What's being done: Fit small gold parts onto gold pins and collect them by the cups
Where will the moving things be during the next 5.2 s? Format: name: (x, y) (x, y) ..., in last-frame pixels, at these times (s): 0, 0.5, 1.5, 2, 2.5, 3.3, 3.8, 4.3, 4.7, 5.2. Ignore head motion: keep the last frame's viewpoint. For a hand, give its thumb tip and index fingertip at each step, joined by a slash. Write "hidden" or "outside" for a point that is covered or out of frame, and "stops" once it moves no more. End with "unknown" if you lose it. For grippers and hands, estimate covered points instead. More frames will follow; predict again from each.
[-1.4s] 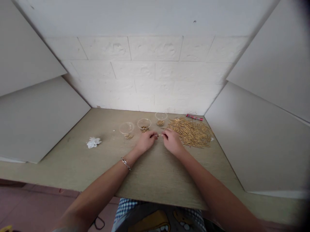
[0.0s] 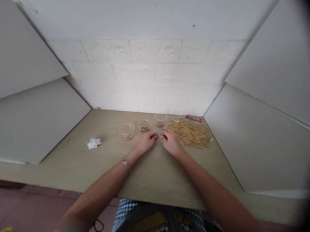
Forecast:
thin gold pin: (160, 136) (176, 126) hidden hidden hidden hidden hidden hidden hidden hidden
small gold pin piece: hidden hidden hidden hidden (124, 126) (159, 134) (164, 142) (163, 140) (163, 139) (164, 138)
small gold fitting: hidden hidden hidden hidden hidden hidden hidden hidden (149, 120) (167, 135)
right hand: (162, 136)/(159, 137) (177, 126)/(176, 131) unknown

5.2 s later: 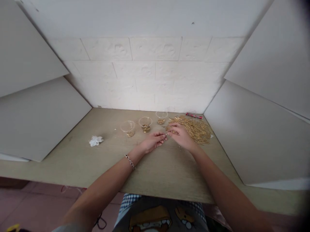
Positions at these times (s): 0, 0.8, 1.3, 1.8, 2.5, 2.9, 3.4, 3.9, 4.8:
left hand: (167, 137)/(167, 138) (167, 137)/(166, 137) (167, 136)/(166, 138) (167, 136)/(167, 136) (164, 134)/(164, 135) (164, 133)/(163, 135) (164, 133)/(163, 135) (163, 134)/(164, 137) (161, 134)/(163, 136)

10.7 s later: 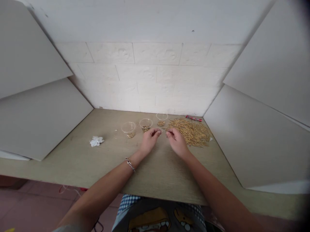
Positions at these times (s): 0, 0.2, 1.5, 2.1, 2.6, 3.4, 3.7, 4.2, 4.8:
left hand: (160, 132)/(162, 133) (162, 133)/(163, 134) (161, 134)/(163, 136) (161, 135)/(163, 136) (161, 134)/(162, 136) (162, 136)/(162, 140) (161, 136)/(162, 139) (161, 133)/(162, 134) (163, 134)/(164, 135)

